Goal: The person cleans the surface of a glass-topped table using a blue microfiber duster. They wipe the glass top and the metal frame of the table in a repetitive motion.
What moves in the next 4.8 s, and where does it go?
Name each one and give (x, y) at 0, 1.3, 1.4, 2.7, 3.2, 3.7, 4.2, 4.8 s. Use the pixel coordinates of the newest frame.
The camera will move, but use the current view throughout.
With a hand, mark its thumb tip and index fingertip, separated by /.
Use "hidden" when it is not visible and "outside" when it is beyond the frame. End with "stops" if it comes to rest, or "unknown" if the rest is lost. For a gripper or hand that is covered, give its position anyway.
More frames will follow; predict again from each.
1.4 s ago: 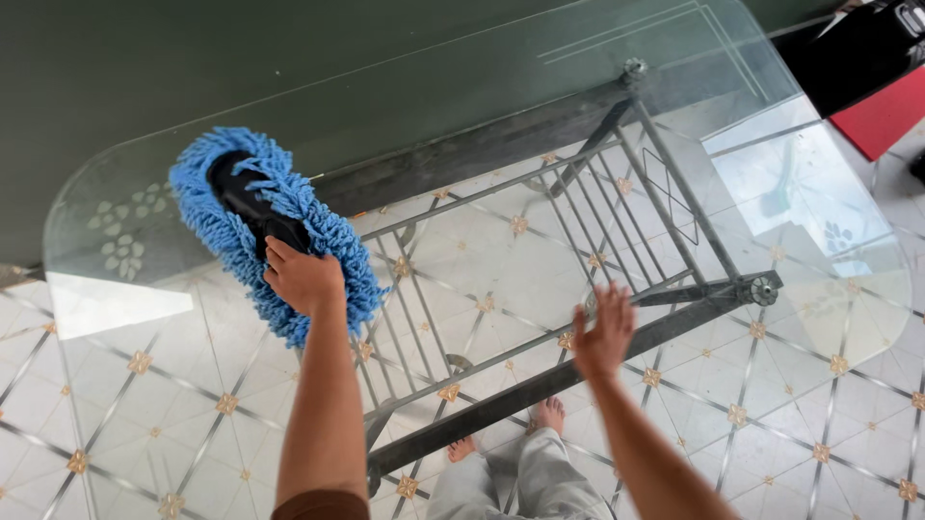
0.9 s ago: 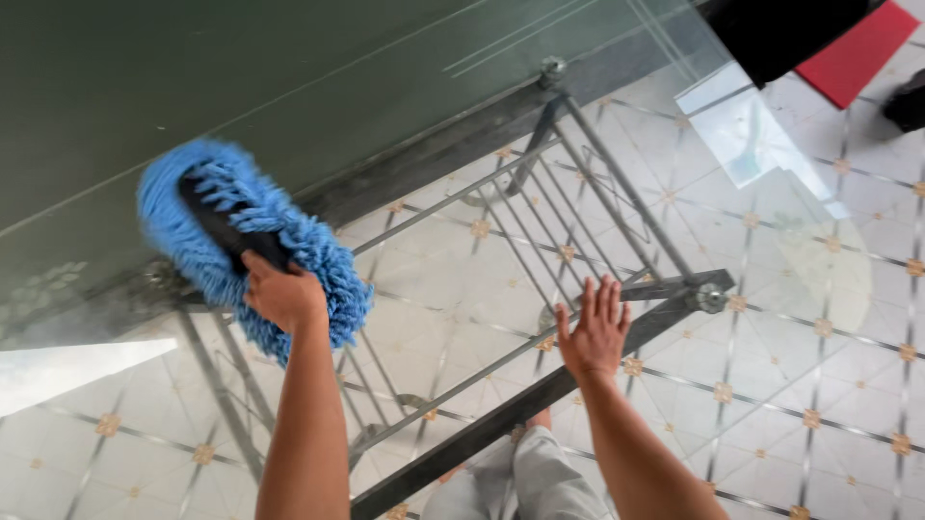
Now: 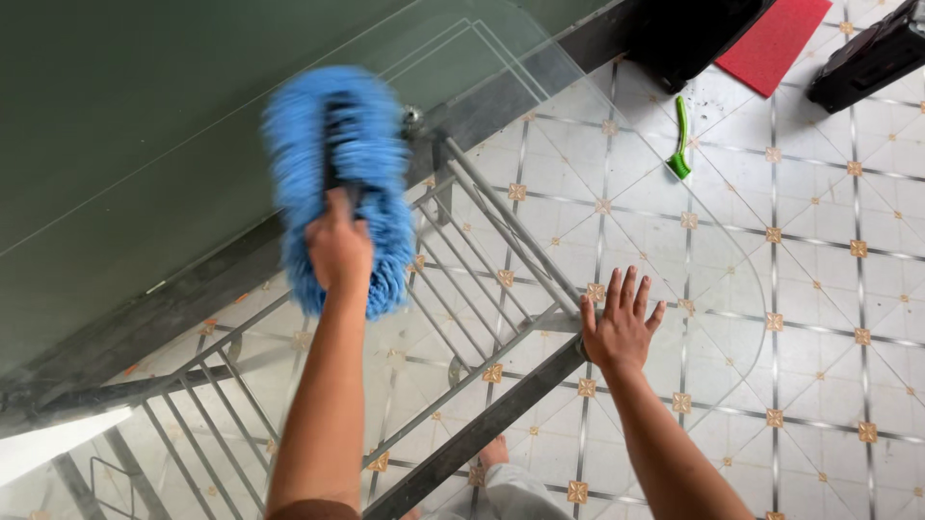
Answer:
blue microfiber duster: (340, 185) (502, 216) (567, 239) (513, 405) (472, 429) (371, 465) outside (437, 419)
left hand: (362, 225)/(334, 193) (531, 246)/(503, 218) (576, 276)/(551, 246) (359, 502)/(311, 492) outside outside outside outside
right hand: (586, 300)/(620, 271) (621, 294)/(637, 275) (640, 294)/(651, 275) (549, 425)/(531, 383) (508, 451)/(493, 407) (414, 478)/(392, 435) outside/(308, 505) (463, 451)/(461, 401)

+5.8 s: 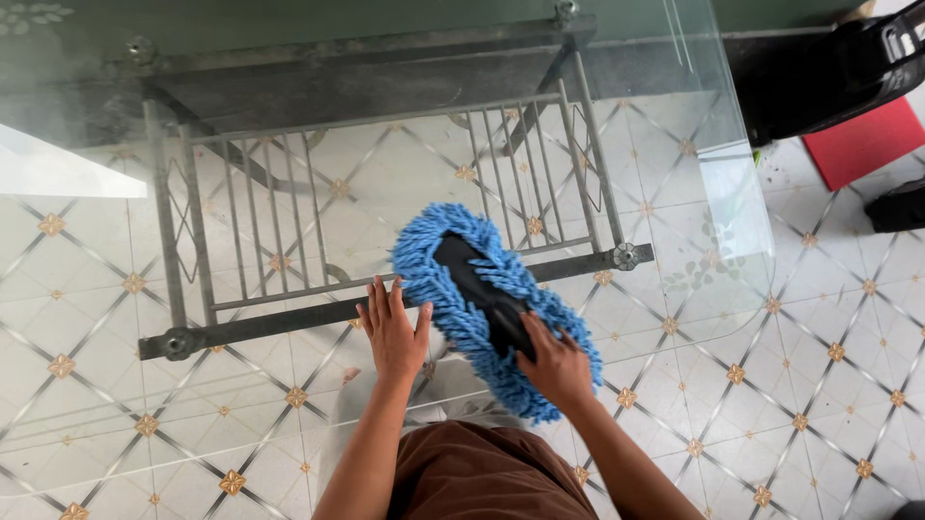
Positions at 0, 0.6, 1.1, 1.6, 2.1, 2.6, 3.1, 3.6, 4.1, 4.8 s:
blue microfiber duster: (491, 306) (574, 249) (630, 179) (579, 172) (405, 276) (336, 144) (314, 226) (382, 316) (428, 304) (504, 269)
left hand: (429, 306)/(396, 276) (436, 319)/(397, 278) (436, 328)/(406, 285) (300, 294)/(263, 271) (267, 316)/(231, 303) (266, 333)/(217, 316) (165, 427)/(105, 431) (228, 317)/(176, 298) (388, 283)/(343, 255) (442, 268)/(394, 237)
right hand: (519, 353)/(527, 313) (593, 304)/(614, 261) (619, 222)/(646, 202) (577, 222)/(608, 199) (439, 310)/(446, 269) (356, 187)/(372, 152) (341, 256)/(346, 216) (421, 341)/(408, 301) (465, 341)/(470, 300) (533, 313)/(543, 276)

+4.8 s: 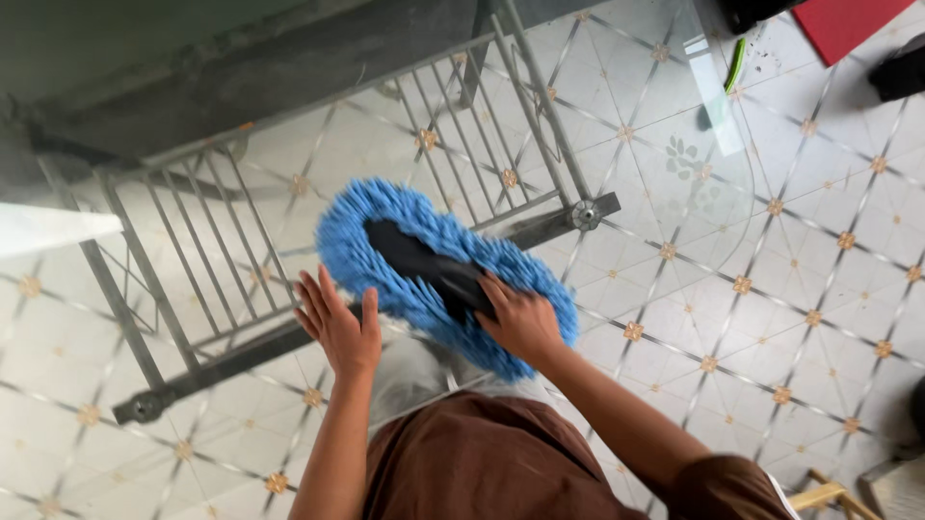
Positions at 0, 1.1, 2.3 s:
blue microfiber duster: (444, 277) (453, 260) (275, 116)
left hand: (372, 291)/(318, 267) (308, 295)/(258, 275) (264, 310)/(213, 305)
right hand: (481, 317)/(484, 278) (472, 287)/(481, 249) (297, 150)/(304, 111)

